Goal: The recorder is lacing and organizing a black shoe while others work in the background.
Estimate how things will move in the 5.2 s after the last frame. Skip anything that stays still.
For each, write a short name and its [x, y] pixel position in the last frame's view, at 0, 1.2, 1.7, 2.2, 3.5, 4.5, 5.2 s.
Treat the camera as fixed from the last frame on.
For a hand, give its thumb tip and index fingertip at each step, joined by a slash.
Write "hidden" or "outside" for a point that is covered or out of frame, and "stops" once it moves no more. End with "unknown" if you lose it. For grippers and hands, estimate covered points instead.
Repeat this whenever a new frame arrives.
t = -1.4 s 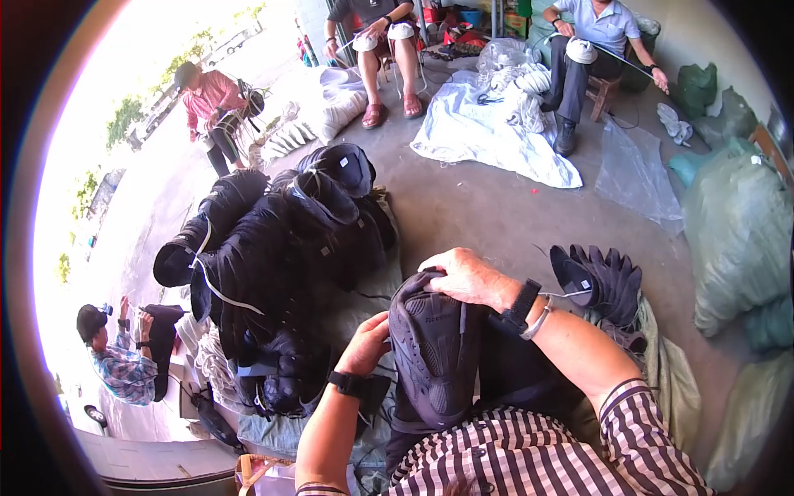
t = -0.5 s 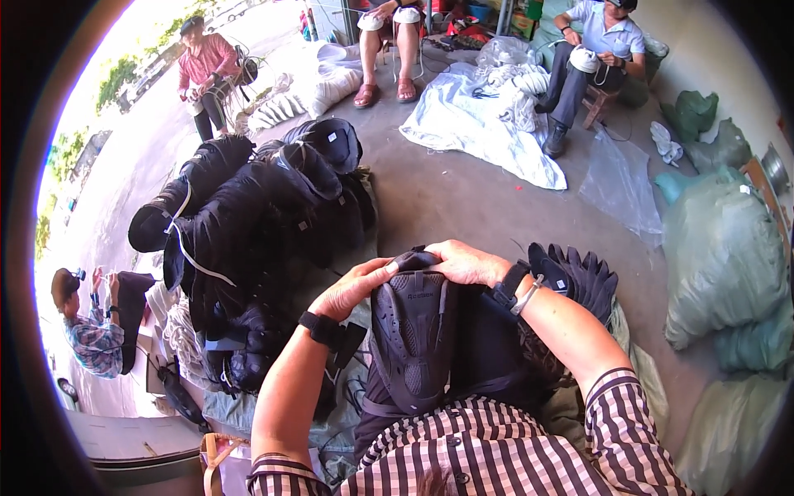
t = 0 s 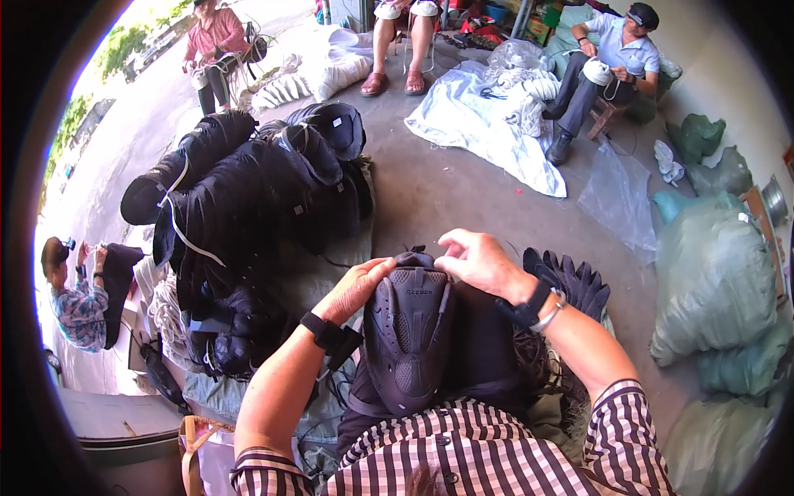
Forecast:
black shoe upper: [408, 335] [423, 314] [430, 306] [420, 310] stops
black shoelace: hidden hidden hidden hidden [477, 359] [449, 354] [436, 340]
left hand: [392, 259]/[400, 264] [430, 337]/[395, 287] [449, 351]/[417, 297] [443, 351]/[422, 299] [397, 382]/[400, 388] [454, 381]/[453, 371] [424, 395]/[436, 388]
right hand: [438, 263]/[441, 251] [457, 318]/[454, 278] [453, 344]/[434, 299] [447, 333]/[427, 299] [558, 331]/[552, 338] [460, 347]/[435, 326] [450, 306]/[443, 308]

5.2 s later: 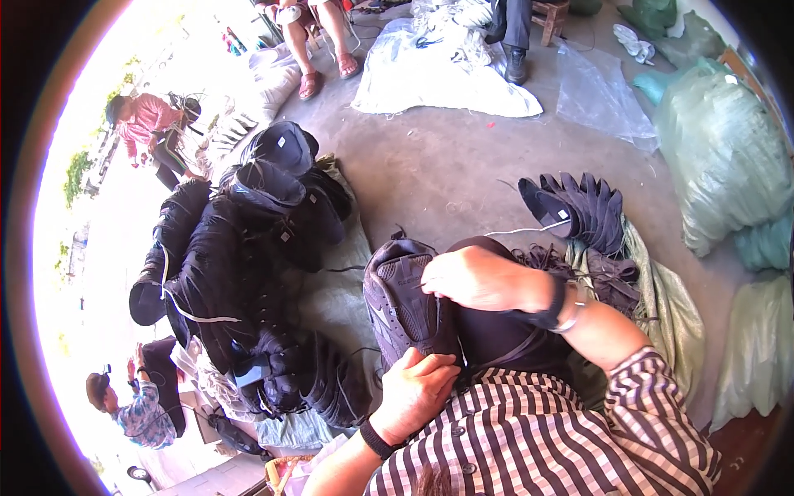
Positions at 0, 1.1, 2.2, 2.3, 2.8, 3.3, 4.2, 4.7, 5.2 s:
black shoelace: [437, 325] [419, 331] [416, 331] [421, 335] [421, 335] [422, 336] [418, 329] [391, 325] [448, 317]
left hand: [448, 380]/[456, 371] [414, 330]/[392, 336] [411, 334]/[395, 330] [413, 341]/[398, 335] [414, 345]/[399, 338] [413, 345]/[399, 339] [411, 331]/[408, 330] [314, 319]/[324, 318] [185, 334]/[185, 327]
right hand: [436, 288]/[431, 291] [437, 327]/[444, 322] [427, 329]/[431, 319] [435, 331]/[439, 319] [434, 324]/[438, 318] [432, 323]/[438, 319] [424, 321]/[427, 323] [448, 341]/[450, 337] [674, 196]/[667, 182]

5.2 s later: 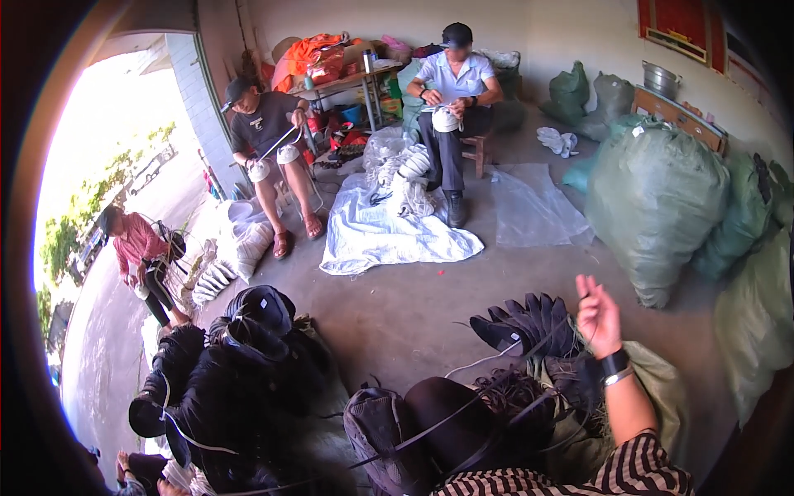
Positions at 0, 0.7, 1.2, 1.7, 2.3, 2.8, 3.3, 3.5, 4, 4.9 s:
black shoe upper: [387, 440] [387, 440] [387, 440] [387, 440] [384, 427] [380, 425] [383, 432] [382, 430] [381, 428] [375, 434]
black shoelace: [416, 439] [443, 450] [400, 461] [389, 449] [417, 455] [413, 447] [427, 444] [427, 441] [431, 437] [417, 435]
left hand: [185, 449]/[185, 444] [183, 458]/[184, 451] [275, 471]/[267, 439] [356, 446]/[370, 453] [407, 447]/[402, 447] [405, 443]/[400, 442] [411, 442]/[409, 441] [413, 439]/[412, 438] [418, 440]/[414, 438] [407, 423]/[408, 433]
right hand: [601, 285]/[592, 276] [719, 322]/[717, 320] [556, 349]/[555, 337] [419, 427]/[417, 426] [428, 455]/[427, 453] [420, 453]/[424, 452] [427, 448]/[434, 453] [428, 443]/[435, 451] [425, 442]/[430, 441] [421, 444]/[419, 421]

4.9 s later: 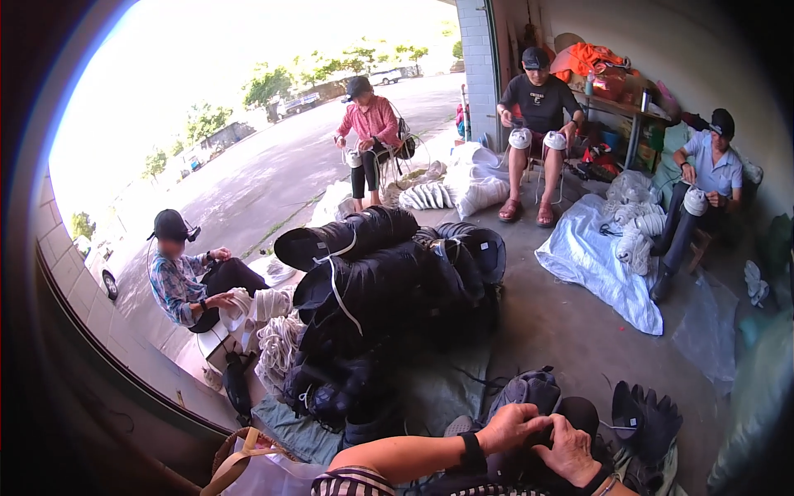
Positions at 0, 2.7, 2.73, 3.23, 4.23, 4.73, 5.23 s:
black shoelace: [541, 434] [534, 438] [536, 438] [514, 432] [518, 436] [530, 429] [534, 421]
left hand: [548, 419]/[536, 427] [503, 439]/[498, 439] [503, 440]/[499, 439] [503, 437]/[497, 444] [512, 436]/[505, 435] [517, 430]/[526, 413] [516, 434]/[524, 424]
right hand: [536, 443]/[551, 425] [556, 443]/[554, 450] [560, 429]/[556, 435] [527, 418]/[517, 426] [523, 428]/[514, 432] [521, 433]/[520, 435] [527, 427]/[529, 426]

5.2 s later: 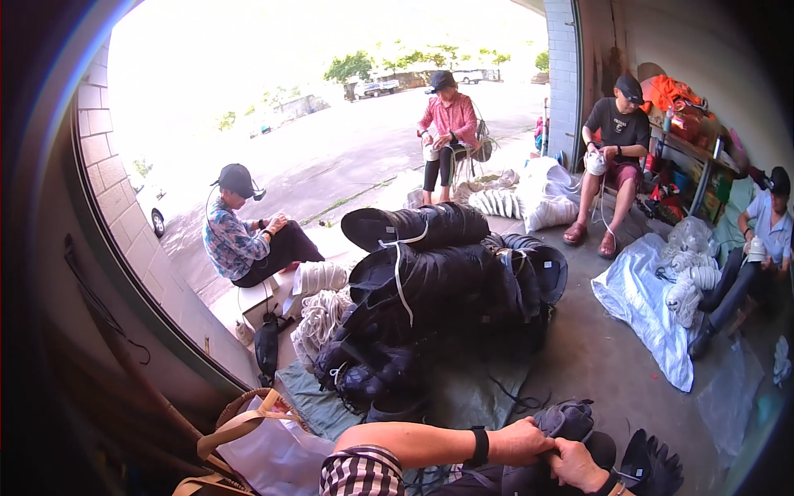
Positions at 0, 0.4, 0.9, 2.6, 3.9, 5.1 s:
black shoe upper: [556, 434] [560, 442] [564, 445] [564, 445] [548, 445] [537, 446]
black shoelace: [555, 449] [602, 419] [602, 429] [660, 441] [560, 465] [584, 414]
left hand: [534, 458]/[544, 450] [547, 458]/[550, 447] [593, 411]/[600, 418] [590, 451]/[587, 460] [532, 464]/[525, 457] [527, 473]/[530, 451]
right hand: [546, 453]/[547, 452] [633, 394]/[633, 395] [621, 391]/[612, 398] unknown

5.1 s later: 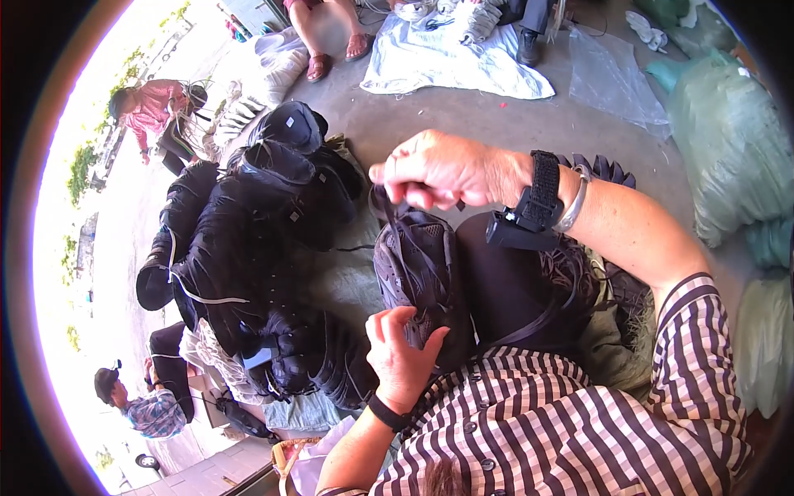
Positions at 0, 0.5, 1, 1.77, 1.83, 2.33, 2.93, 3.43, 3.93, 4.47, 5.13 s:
black shoe upper: [424, 288] [424, 287] [402, 231] [424, 291] [424, 291] [424, 291] [424, 291] [426, 288] [431, 288] stops
black shoelace: [403, 242] [412, 216] [440, 392] [370, 311] [373, 317] [408, 309] [426, 300] [434, 297] [441, 300] [441, 297] [439, 304]
left hand: [440, 326]/[412, 311] [425, 323]/[402, 312] [429, 300]/[430, 285] [223, 324]/[231, 320] [212, 337]/[218, 339] [190, 392]/[191, 386] [300, 319]/[311, 319] [396, 312]/[403, 319] [400, 310]/[409, 320] [402, 308]/[411, 315] [409, 312]/[410, 317]
right hand: [375, 168]/[398, 190] [374, 152]/[417, 171] [452, 373]/[445, 364] [677, 215]/[669, 220] [693, 226]/[685, 229] [570, 205]/[559, 184] [461, 291]/[466, 289] [464, 291]/[474, 296] [468, 295]/[476, 301] [463, 290]/[473, 294] [469, 297]/[470, 300]

